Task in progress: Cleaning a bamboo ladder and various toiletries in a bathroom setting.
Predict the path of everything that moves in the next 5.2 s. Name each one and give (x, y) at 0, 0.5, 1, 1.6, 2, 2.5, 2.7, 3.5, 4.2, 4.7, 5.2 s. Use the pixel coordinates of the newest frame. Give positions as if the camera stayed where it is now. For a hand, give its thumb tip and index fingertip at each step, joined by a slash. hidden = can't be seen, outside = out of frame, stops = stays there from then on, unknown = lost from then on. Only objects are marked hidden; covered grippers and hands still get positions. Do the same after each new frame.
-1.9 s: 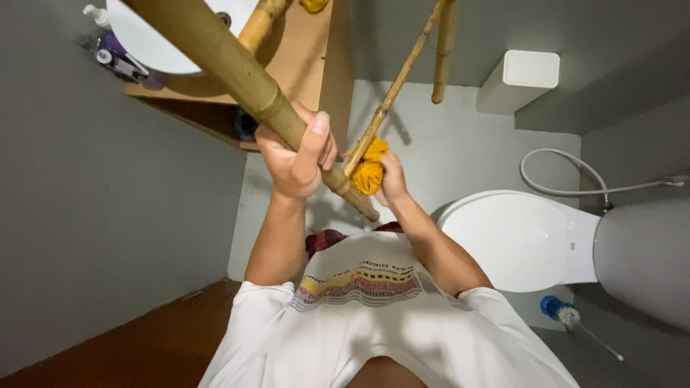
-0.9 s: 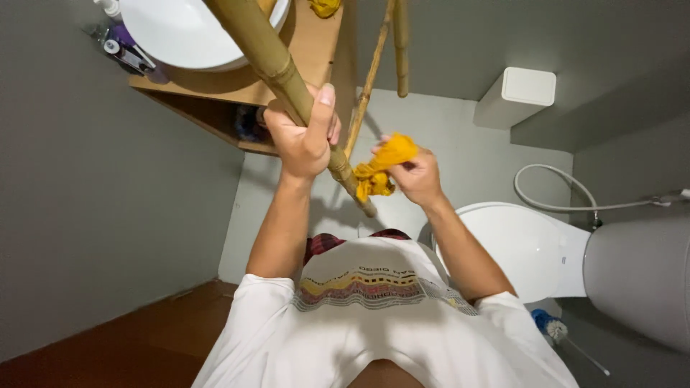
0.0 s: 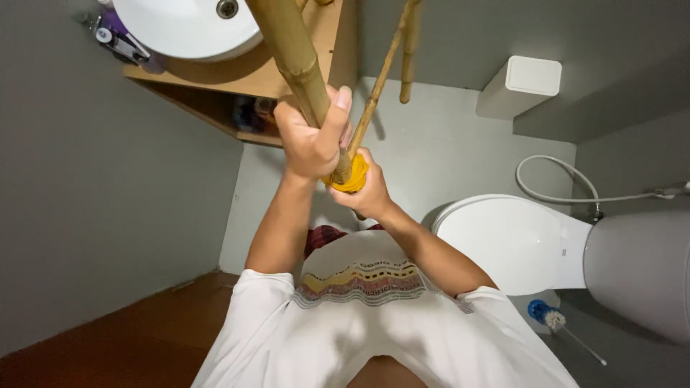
bamboo ladder: (304, 75) (306, 75) (274, 75) (261, 79) (219, 87) outside outside outside outside outside (386, 50)
yellow cloth: (351, 176) (359, 179) (363, 179) (348, 193) (386, 213) (496, 55) (505, 9) (458, 91) (421, 213) (428, 203) (480, 111)
left hand: (345, 94)/(341, 122) (347, 89)/(338, 118) (312, 76)/(310, 96) (310, 94)/(301, 117) (277, 104)/(271, 123) (271, 134)/(263, 152) (277, 131)/(269, 148) (164, 98)/(167, 120) (126, 38)/(131, 56) (166, 37)/(173, 60) (272, 105)/(269, 125)
right hand: (329, 191)/(341, 154) (337, 189)/(344, 155) (337, 192)/(353, 162) (376, 138)/(328, 163) (368, 196)/(359, 204) (537, 42)/(507, 29) (566, 14)/outside (449, 71)/(458, 59) (421, 173)/(403, 202) (433, 165)/(415, 183) (543, 56)/(502, 50)

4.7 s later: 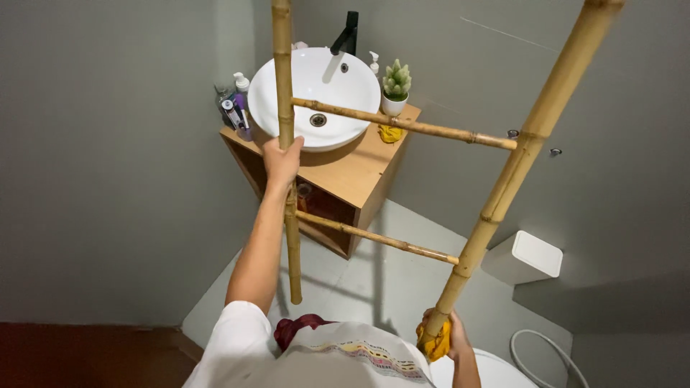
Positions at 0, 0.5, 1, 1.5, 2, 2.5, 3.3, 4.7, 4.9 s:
bamboo ladder: (404, 124) (440, 196) (465, 184) (513, 261) (458, 238) (449, 258) (454, 248) (421, 240) (404, 236)
yellow cloth: (433, 338) (499, 266) (521, 206) (438, 220) (365, 261) (379, 276) (404, 300) (405, 285) (417, 261)
left hand: (302, 137)/(297, 150) (349, 201)/(340, 213) (391, 244)/(386, 241) (396, 259)/(389, 224) (412, 204)/(408, 207) (385, 241)/(374, 256) (391, 245)/(376, 255) (369, 260)/(365, 248) (357, 255)/(349, 260)
right hand: (446, 303)/(426, 313) (552, 242)/(522, 228) (599, 206)/(554, 165) (452, 196)/(458, 195) (355, 257)/(358, 244) (356, 276)/(358, 272) (394, 245)/(391, 246) (413, 265)/(403, 270) (425, 246)/(415, 254)

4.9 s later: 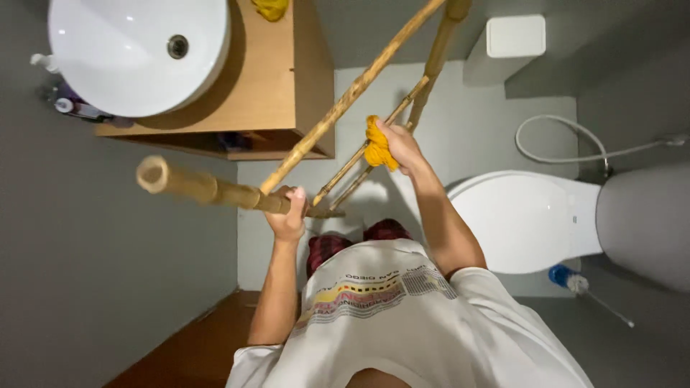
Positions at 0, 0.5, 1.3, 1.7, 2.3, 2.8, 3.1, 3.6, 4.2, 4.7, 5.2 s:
bamboo ladder: (345, 135) (311, 132) (324, 168) (311, 175) (327, 140) (313, 129) (324, 139) (314, 153) (306, 143) (365, 139) (397, 118)
yellow cloth: (378, 145) (310, 203) (428, 24) (312, 125) (367, 36) (349, 140) (403, 100) (356, 170) (369, 192) (384, 178) (368, 192)
left hand: (302, 192)/(296, 201) (294, 199)/(286, 214) (266, 206)/(259, 233) (249, 181)/(252, 205) (278, 189)/(273, 216) (268, 168)/(270, 190) (241, 223)/(238, 239) (301, 190)/(305, 208) (330, 166)/(330, 176) (331, 177)/(366, 169) (346, 173)/(372, 164)
right hand: (379, 123)/(373, 138) (313, 198)/(315, 189) (457, 18)/(446, 11) (329, 116)/(309, 119) (394, 18)/(359, 18) (363, 114)/(354, 126) (414, 75)/(392, 79) (348, 153)/(346, 155) (361, 188)/(374, 189) (390, 177)/(406, 181) (392, 185)/(366, 146)

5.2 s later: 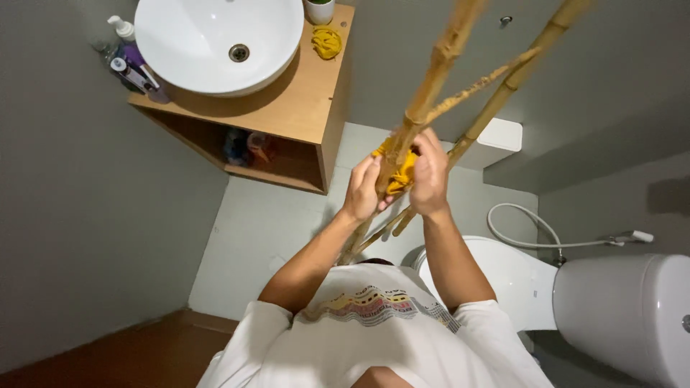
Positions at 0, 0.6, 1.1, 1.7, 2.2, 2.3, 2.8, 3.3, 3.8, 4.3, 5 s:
bamboo ladder: (426, 124) (437, 154) (444, 121) (417, 152) (399, 197) (396, 198) (379, 202) (435, 150) (439, 97) (405, 151) (355, 149)
yellow cloth: (399, 169) (367, 168) (326, 120) (270, 152) (259, 127) (294, 154) (270, 155) (299, 174) (294, 152) (266, 172) (274, 85)
left hand: (378, 160)/(398, 161) (376, 181)/(378, 173) (380, 151)/(328, 93) (309, 163)/(290, 145) (261, 143)/(270, 138) (288, 153)/(290, 144) (275, 178)/(260, 138) (325, 179)/(302, 162) (315, 158)/(284, 134) (271, 167)/(254, 156) (224, 119)/(251, 81)
right hand: (424, 158)/(402, 137) (500, 95)/(477, 110) (443, 110)/(423, 113) (512, 122)/(518, 111) (579, 122)/(565, 116) (607, 126)/(588, 119) unknown

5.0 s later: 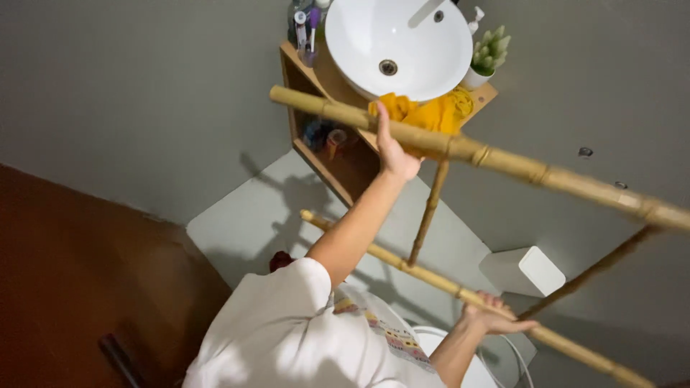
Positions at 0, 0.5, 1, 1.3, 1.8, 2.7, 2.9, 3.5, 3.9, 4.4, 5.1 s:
bamboo ladder: (433, 203) (417, 210) (448, 192) (423, 184) (389, 208) (401, 216) (398, 228) (424, 234) (461, 224) (440, 199) (447, 238)
yellow cloth: (423, 114) (376, 129) (399, 119) (422, 119) (404, 115) (240, 125) (273, 138) (376, 181) (425, 205) (415, 221) (397, 192)
left hand: (371, 111)/(403, 98) (354, 122)/(374, 121) (383, 111)/(396, 126) (422, 121)/(420, 128) (375, 113)/(421, 94) (268, 124)/(249, 112) (297, 128)/(277, 117) (375, 193)/(377, 181) (425, 241)/(436, 218) (425, 232)/(433, 212) (413, 224)/(405, 184)
right hand: (540, 332)/(507, 322) (534, 330)/(500, 310) (424, 264)/(413, 266) (457, 234)/(489, 229) (427, 226)/(432, 229) (460, 248)/(460, 259) (458, 255)/(460, 258) (482, 242)/(502, 247) (386, 242)/(411, 217) (361, 243)/(365, 225) (372, 217)/(369, 199)

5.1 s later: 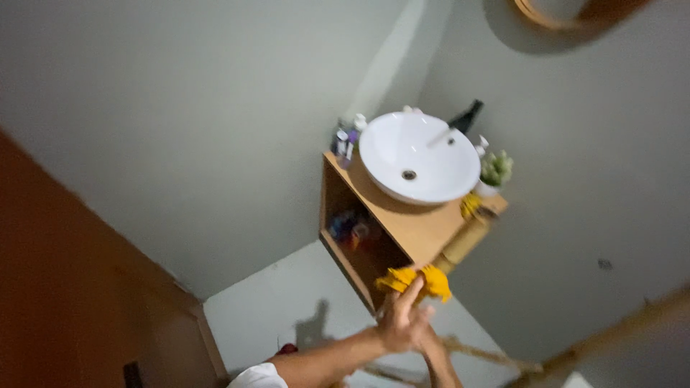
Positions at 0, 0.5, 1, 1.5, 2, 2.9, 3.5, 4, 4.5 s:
bamboo ladder: (474, 347) (481, 357) (479, 313) (474, 323) (456, 295) (527, 355) (472, 367) (467, 372) (472, 381)
yellow cloth: (418, 281) (450, 300) (442, 326) (452, 335) (497, 332) (448, 350) (368, 340) (292, 306) (372, 314)
left hand: (434, 313)/(426, 275) (440, 320)/(447, 306) (449, 356)/(460, 336) (462, 373)/(467, 343) (474, 362)/(483, 354) (462, 371)/(464, 354) (383, 340)/(377, 350) (277, 301)/(283, 301) (329, 302)/(352, 300)
right hand: (395, 318)/(392, 299) (374, 363)/(377, 356) (378, 372)/(387, 349) outside/(394, 368) (386, 381)/(388, 376) (498, 369)/(502, 373) outside outside outside

